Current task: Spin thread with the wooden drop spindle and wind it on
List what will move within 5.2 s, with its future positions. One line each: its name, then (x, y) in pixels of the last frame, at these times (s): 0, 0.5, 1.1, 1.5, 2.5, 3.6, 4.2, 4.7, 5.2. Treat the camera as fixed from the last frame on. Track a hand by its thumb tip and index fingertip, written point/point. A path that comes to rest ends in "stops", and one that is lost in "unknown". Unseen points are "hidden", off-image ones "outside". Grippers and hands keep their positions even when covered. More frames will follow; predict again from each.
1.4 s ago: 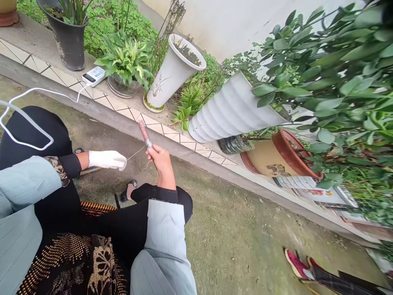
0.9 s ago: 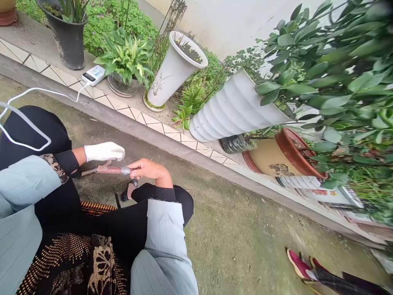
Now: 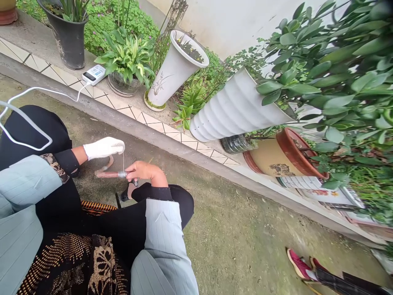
wooden stick wound with gray thread: (123, 175) (139, 149) (147, 146) (141, 148) (132, 161) (123, 177) (140, 152) (127, 169) (135, 158)
curved wooden drop spindle: (107, 166) (102, 169) (113, 163) (104, 176) (112, 161) (113, 168) (101, 176) (99, 173) (100, 171)
left hand: (123, 150)/(120, 153) (127, 161)/(122, 165) (127, 157)/(124, 162) (127, 167)/(122, 171) (124, 155)/(120, 158) (124, 163)/(119, 165) (124, 163)/(120, 167) (125, 160)/(119, 161) (126, 159)/(121, 162)
right hand: (129, 179)/(126, 180) (139, 154)/(136, 155) (144, 153)/(141, 155) (140, 152)/(139, 154) (135, 165)/(135, 167) (129, 181)/(128, 182) (139, 157)/(141, 159) (129, 175)/(125, 174) (136, 163)/(137, 165)

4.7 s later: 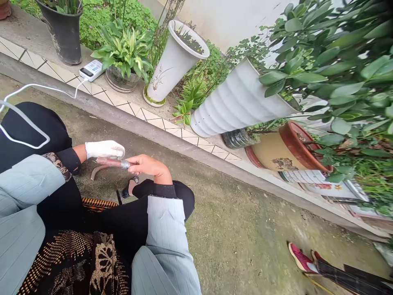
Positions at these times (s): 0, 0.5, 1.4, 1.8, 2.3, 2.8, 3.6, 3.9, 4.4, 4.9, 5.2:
wooden stick wound with gray thread: (126, 166) (135, 155) (144, 141) (127, 166) (147, 143) (124, 160) (119, 172) (156, 135) (125, 166) (147, 138) (131, 157)
curved wooden drop spindle: (98, 170) (99, 168) (102, 171) (100, 171) (103, 169) (103, 166) (104, 167) (110, 169) (112, 172) (116, 168) (114, 165)
left hand: (124, 156)/(118, 158) (125, 155)/(121, 159) (126, 166)/(121, 170) (124, 150)/(121, 154) (124, 161)/(119, 165) (122, 150)/(119, 152) (120, 154)/(116, 157) (125, 157)/(121, 163) (119, 152)/(114, 156) (125, 162)/(120, 166) (122, 160)/(117, 163)
right hand: (128, 172)/(125, 170) (136, 160)/(137, 161) (142, 146)/(142, 148) (131, 172)/(127, 169) (144, 149)/(144, 152) (125, 164)/(127, 168) (122, 174)/(125, 176) (150, 139)/(148, 142) (129, 170)/(129, 171) (145, 143)/(143, 146) (132, 163)/(134, 164)

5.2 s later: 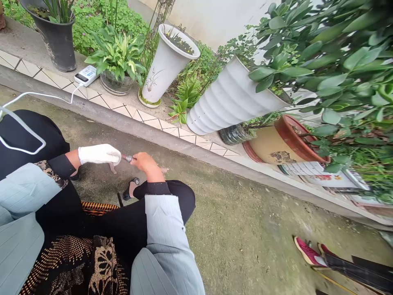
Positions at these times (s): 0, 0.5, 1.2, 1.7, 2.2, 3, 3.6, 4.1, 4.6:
wooden stick wound with gray thread: (130, 159) (128, 159) (125, 170) (133, 162) (125, 170) (131, 162) (134, 158) (144, 143) (125, 172)
curved wooden drop spindle: (112, 167) (108, 168) (108, 165) (105, 171) (102, 177) (106, 172) (106, 172) (104, 178) (103, 179)
right hand: (131, 164)/(133, 165) (131, 165)/(130, 167) (129, 175)/(125, 176) (133, 166)/(136, 168) (128, 173)/(127, 175) (131, 169)/(129, 170) (134, 165)/(137, 167) (143, 147)/(144, 152) (130, 176)/(128, 176)

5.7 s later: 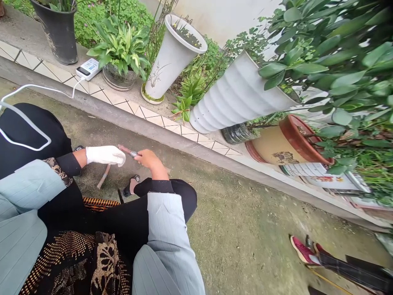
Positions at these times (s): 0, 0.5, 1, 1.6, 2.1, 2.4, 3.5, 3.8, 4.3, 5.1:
wooden stick wound with gray thread: (134, 154) (152, 136) (127, 169) (126, 174) (148, 139) (133, 169) (129, 160) (141, 145) (138, 146) (137, 149)
curved wooden drop spindle: (106, 174) (107, 172) (105, 174) (105, 171) (111, 174) (115, 175) (103, 171) (123, 164) (114, 168) (114, 166)
left hand: (123, 164)/(120, 167) (125, 156)/(123, 161) (122, 152)/(121, 154) (122, 162)/(118, 166) (127, 164)/(123, 171) (124, 160)/(119, 165) (125, 160)/(121, 164) (125, 161)/(120, 166) (126, 154)/(123, 159) (125, 154)/(122, 159)
right hand: (135, 159)/(137, 162) (150, 139)/(147, 143) (131, 173)/(129, 173) (130, 177)/(132, 179) (147, 143)/(147, 147) (136, 171)/(138, 173) (131, 167)/(130, 168) (140, 150)/(141, 154) (138, 152)/(138, 156) (138, 153)/(136, 156)

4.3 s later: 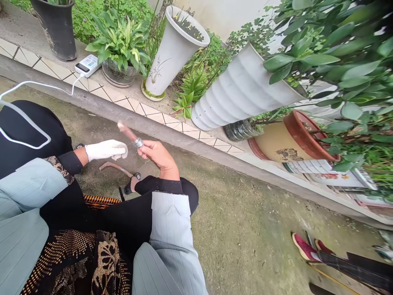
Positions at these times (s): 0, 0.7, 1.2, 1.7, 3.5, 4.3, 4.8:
wooden stick wound with gray thread: (139, 143) (138, 146) (127, 167) (142, 137) (128, 164) (146, 138) (130, 168)
curved wooden drop spindle: (115, 166) (114, 164) (103, 159) (104, 163) (107, 164) (117, 164) (112, 168)
right hand: (138, 150)/(138, 153) (138, 150)/(137, 154) (131, 169)/(133, 170) (139, 142)/(140, 146) (130, 164)/(135, 168) (143, 144)/(144, 149) (133, 172)/(138, 174)

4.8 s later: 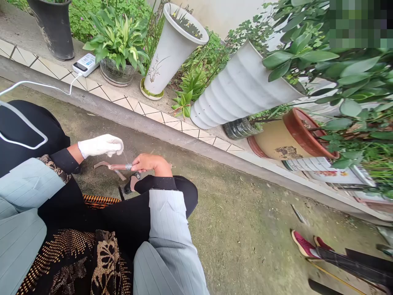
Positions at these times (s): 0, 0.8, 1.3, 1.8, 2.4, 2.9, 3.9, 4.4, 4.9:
wooden stick wound with gray thread: (129, 167) (127, 161) (143, 137) (141, 140) (130, 164) (133, 161) (128, 167) (140, 138) (136, 143)
curved wooden drop spindle: (111, 167) (110, 167) (109, 164) (104, 163) (100, 166) (102, 177) (100, 172) (111, 174) (111, 175)
left hand: (122, 147)/(119, 152) (123, 151)/(120, 154) (124, 158)/(122, 163) (124, 150)/(122, 157) (122, 148)/(119, 152) (125, 154)/(121, 157) (123, 156)/(118, 159) (125, 158)/(122, 162) (125, 150)/(123, 156)
right hand: (133, 172)/(137, 173) (130, 165)/(135, 167) (139, 139)/(141, 146) (141, 146)/(138, 148) (133, 168)/(137, 170) (134, 167)/(135, 170) (131, 167)/(137, 169) (139, 142)/(140, 148) (138, 147)/(137, 152)

